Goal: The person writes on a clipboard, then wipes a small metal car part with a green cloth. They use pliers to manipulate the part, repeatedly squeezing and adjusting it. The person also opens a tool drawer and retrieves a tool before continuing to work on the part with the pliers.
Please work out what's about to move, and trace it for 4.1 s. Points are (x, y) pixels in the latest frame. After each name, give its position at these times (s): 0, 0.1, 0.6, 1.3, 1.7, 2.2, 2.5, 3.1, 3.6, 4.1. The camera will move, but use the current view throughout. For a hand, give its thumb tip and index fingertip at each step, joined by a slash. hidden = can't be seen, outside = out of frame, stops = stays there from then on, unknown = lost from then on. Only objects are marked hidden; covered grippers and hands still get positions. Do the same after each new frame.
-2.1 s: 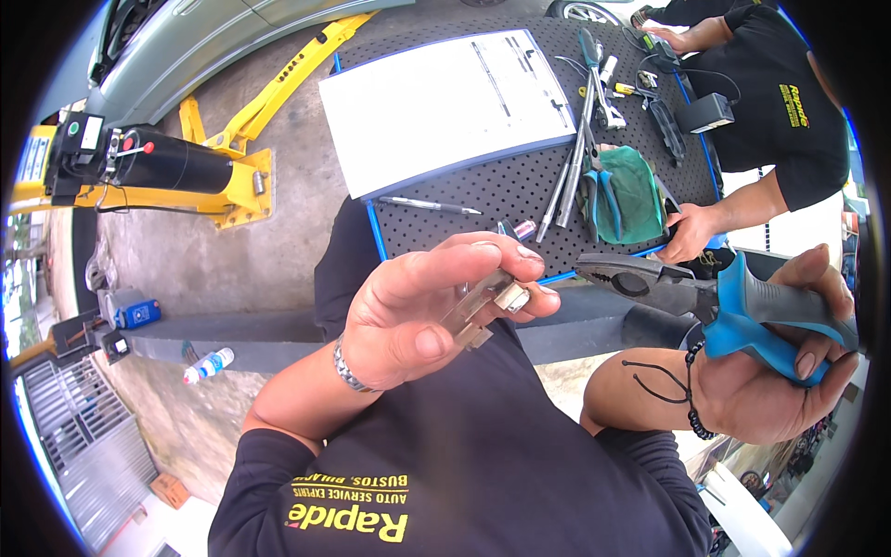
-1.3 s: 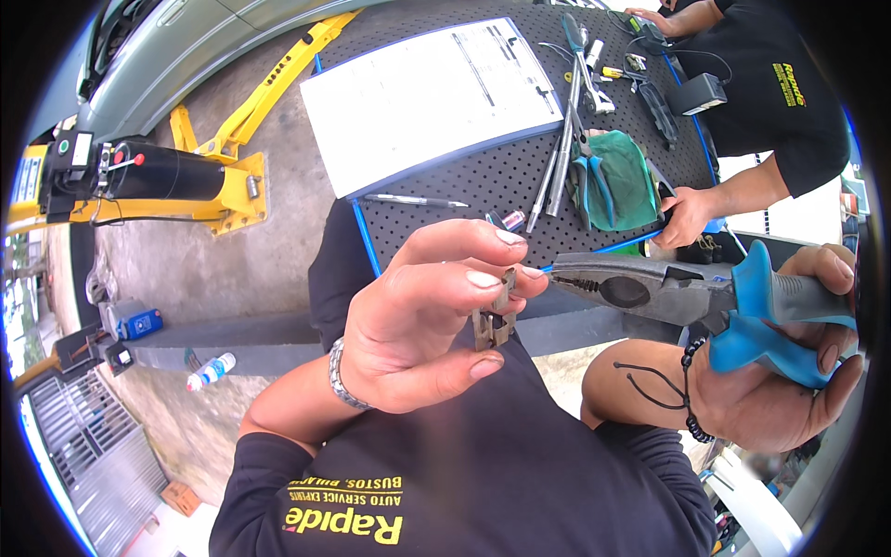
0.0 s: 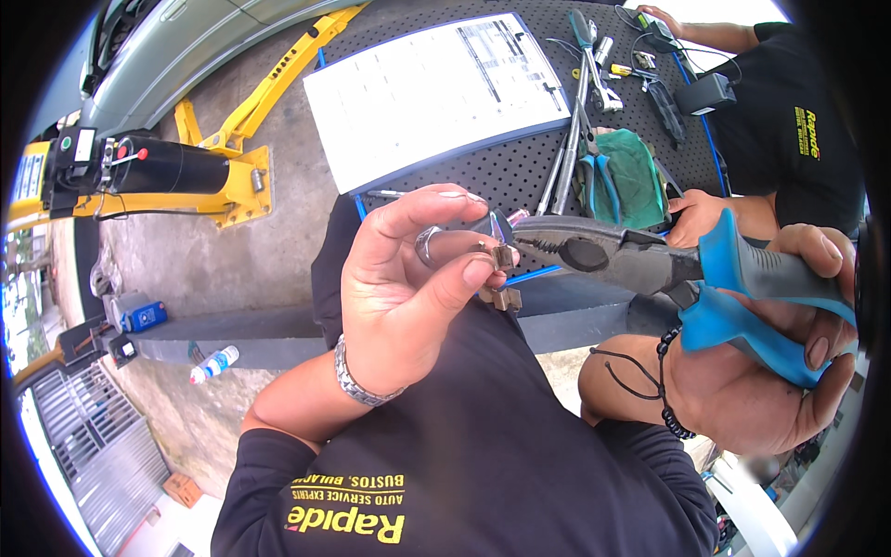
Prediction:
blue and gray handled pliers: (679, 272) (676, 263) (654, 276) (658, 300) (654, 305) (645, 301) (662, 317) (683, 339) (720, 333) (695, 312)
small metal brake clip: (501, 273) (493, 259) (473, 251) (478, 252) (499, 233) (493, 217) (508, 218) (531, 238) (541, 242) (486, 317)
left hand: (478, 270)/(446, 189) (482, 271)/(450, 187) (475, 266)/(461, 227) (488, 261)/(484, 235) (503, 248)/(494, 218) (495, 199)/(490, 172) (526, 200)/(526, 167) (551, 224)/(560, 201) (562, 261)/(568, 223) (448, 297)/(511, 253)
right hand: (842, 379)/(814, 379) (839, 384)/(814, 378) (833, 394)/(815, 379) (793, 471)/(798, 462) (746, 529)/(764, 526) (663, 555)/(739, 549) outside outside/(757, 549) outside/(741, 539) (790, 496)/(781, 486)

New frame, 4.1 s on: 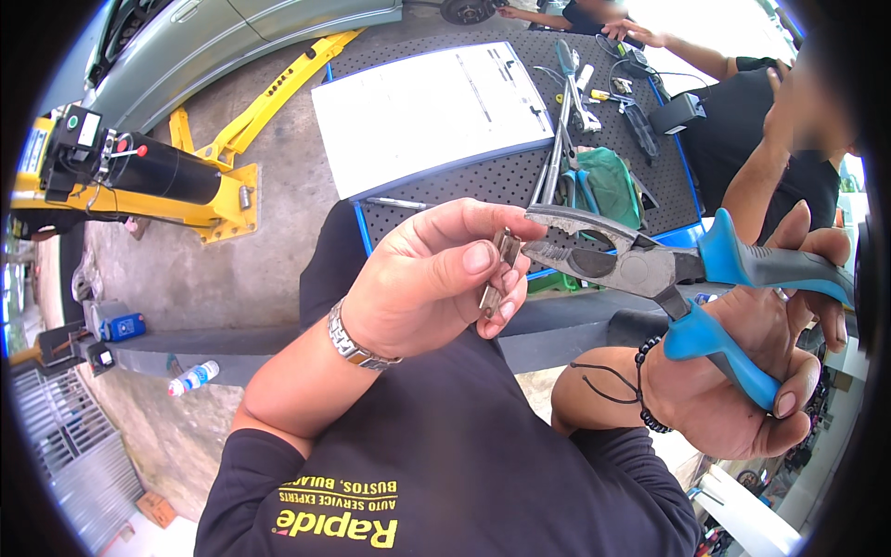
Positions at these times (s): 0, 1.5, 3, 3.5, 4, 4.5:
blue and gray handled pliers: (675, 276) (670, 276) (676, 248) (676, 235) stops
small metal brake clip: (498, 272) (520, 318) (564, 330) (570, 318) (558, 316) (551, 309)
left hand: (465, 254)/(518, 216) (496, 283)/(558, 237) (550, 274)/(584, 279) (552, 263)/(584, 269) (545, 264)/(571, 276) (534, 260)/(566, 268)
right hand: (802, 421)/(790, 414) (803, 319)/(784, 328) (781, 242)/(767, 256) (779, 235)/(766, 252) (781, 230)/(762, 249) (778, 223)/(760, 238)

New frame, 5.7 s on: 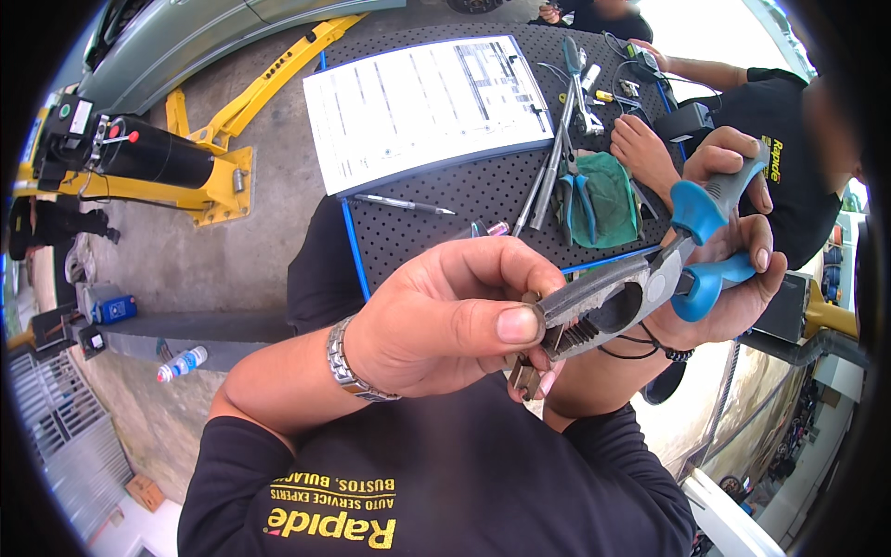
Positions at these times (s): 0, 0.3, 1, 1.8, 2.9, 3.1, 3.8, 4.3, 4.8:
blue and gray handled pliers: (671, 265) (672, 264) (668, 262) (671, 259) (681, 283) (680, 288) (682, 290) (686, 279) (690, 286)
small metal brake clip: (528, 359) (527, 360) (531, 361) (506, 268) (546, 311) (551, 328) (549, 336) (585, 319) (617, 319)
left hand: (513, 319)/(545, 307) (510, 321)/(546, 303) (515, 321)/(550, 312) (499, 291)/(512, 228) (548, 366)/(548, 288) (552, 372)/(550, 296) (555, 374)/(551, 309) (585, 362)/(592, 296) (621, 350)/(615, 294)
right hand: (782, 262)/(762, 273) (784, 261)/(764, 271) (781, 254)/(760, 264) (771, 270)/(758, 278) (779, 282)/(760, 291) (775, 280)/(756, 290) (777, 291)/(758, 299) (775, 273)/(756, 283) (773, 269)/(755, 276)

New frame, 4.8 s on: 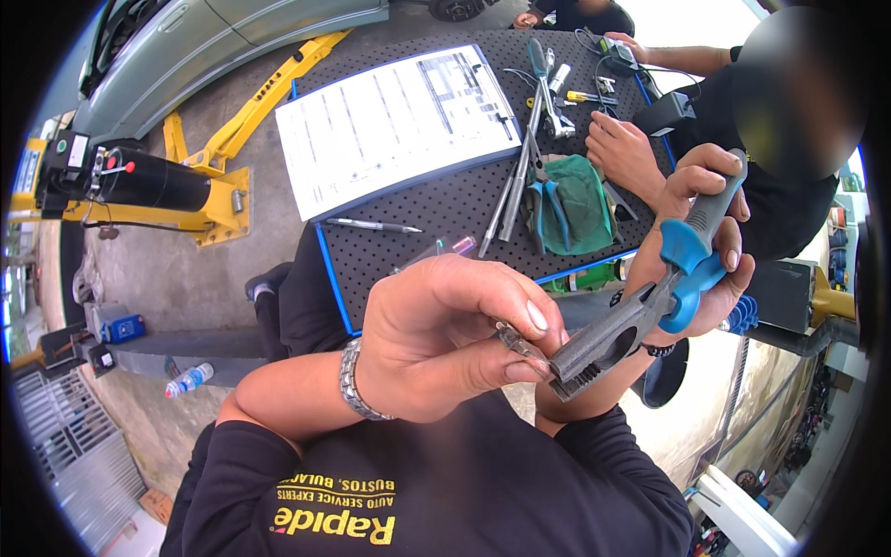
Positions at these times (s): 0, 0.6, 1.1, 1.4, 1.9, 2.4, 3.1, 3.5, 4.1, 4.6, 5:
blue and gray handled pliers: (659, 294) (649, 294) (634, 286) (643, 288) (647, 316) (636, 317) (634, 311) (635, 315) (671, 278) (545, 304) (369, 297)
small metal brake clip: (522, 345) (495, 338) (477, 321) (470, 334) (474, 375) (467, 374) (444, 363) (454, 367) (473, 293) (431, 194) (439, 194)
left hand: (531, 377)/(518, 319) (511, 375)/(501, 314) (494, 362)/(480, 300) (491, 365)/(474, 309) (494, 391)/(490, 349) (495, 389)/(489, 348) (484, 388)/(467, 340) (484, 392)/(468, 343) (460, 357)/(427, 218) (402, 251)/(439, 184) (385, 205)/(449, 165)
right hand: (755, 269)/(733, 279) (761, 277)/(738, 286) (759, 263)/(735, 279) (763, 271)/(733, 283) (762, 277)/(745, 281) (764, 282)/(731, 292) (755, 286)/(723, 294) (761, 285)/(725, 296) (766, 284)/(743, 287) (722, 400)/(755, 339) (437, 455)/(425, 444)

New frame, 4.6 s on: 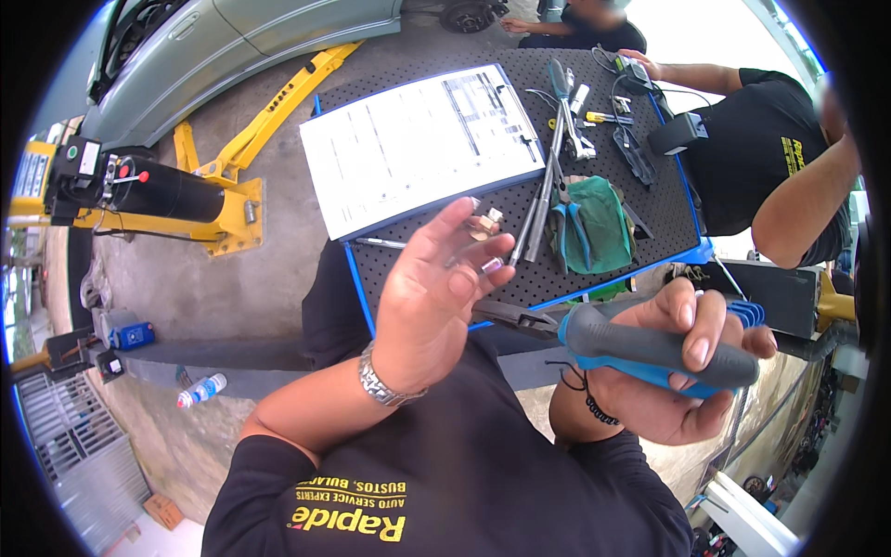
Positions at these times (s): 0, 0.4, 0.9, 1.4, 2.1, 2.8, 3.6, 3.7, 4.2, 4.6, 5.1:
blue and gray handled pliers: (585, 334) (423, 327) (489, 336) (540, 295) (541, 318) (525, 339) (466, 317) (468, 325) (478, 338) (489, 350) (486, 350)
small metal brake clip: (480, 230) (485, 228) (493, 224) (443, 307) (431, 351) (427, 358) (353, 311) (352, 317) (357, 341) (358, 363) (365, 363)
left hand: (460, 287)/(483, 217) (436, 238)/(491, 198) (511, 370)/(487, 214) (438, 338)/(412, 237) (435, 382)/(420, 304) (426, 394)/(426, 324) (347, 358)/(353, 273) (345, 362)/(355, 275) (355, 378)/(356, 297) (360, 392)/(360, 312) (358, 397)/(366, 298)
right hand: (731, 413)/(760, 363) (480, 469)/(478, 461) (467, 357)/(466, 330) (532, 296)/(550, 297) (554, 289)/(583, 287) (521, 306)/(549, 277) (512, 290)/(507, 234) (509, 291)/(509, 241) (517, 296)/(521, 250) (513, 308)/(535, 256) (514, 302)/(529, 253)

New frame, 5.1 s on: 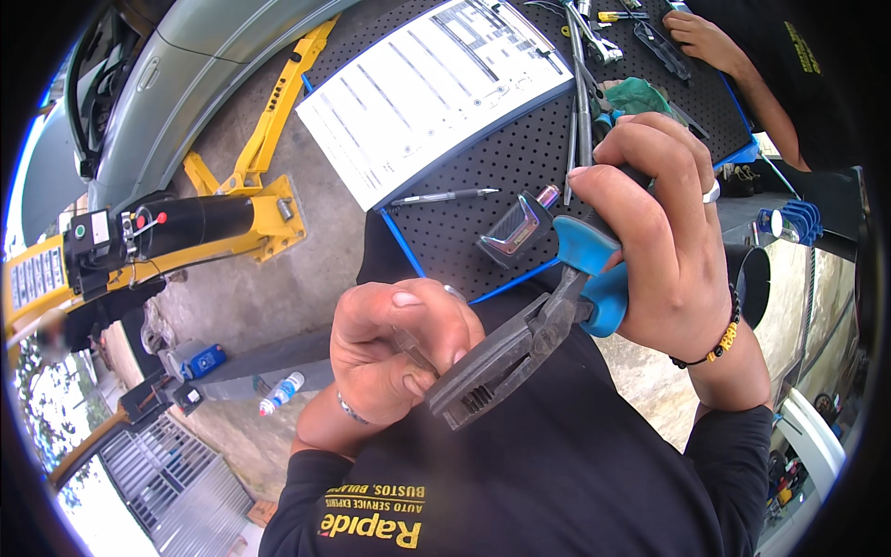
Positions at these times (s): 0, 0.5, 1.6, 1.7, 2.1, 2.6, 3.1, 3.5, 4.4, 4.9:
blue and gray handled pliers: (564, 301) (567, 304) (587, 310) (587, 310) (583, 310) (604, 313) (606, 292) (604, 289) (618, 303) (620, 298)
small metal brake clip: (416, 356) (423, 364) (451, 374) (451, 372) (446, 370) (435, 386) (461, 380) (472, 371) (514, 395) (516, 409)
left hand: (418, 397)/(397, 276) (429, 405)/(406, 298) (449, 414)/(446, 329) (450, 414)/(447, 330) (444, 408)/(440, 330) (445, 408)/(399, 354) (484, 392)/(438, 348) (490, 398)/(460, 345) (528, 413)/(538, 372) (523, 409)/(518, 387)
right hand: (583, 233)/(591, 169) (585, 233)/(589, 173) (600, 241)/(604, 181) (600, 240)/(605, 184) (598, 239)/(604, 189) (590, 262)/(588, 179) (620, 244)/(624, 199) (621, 244)/(614, 182) (640, 251)/(625, 184) (633, 251)/(627, 191)

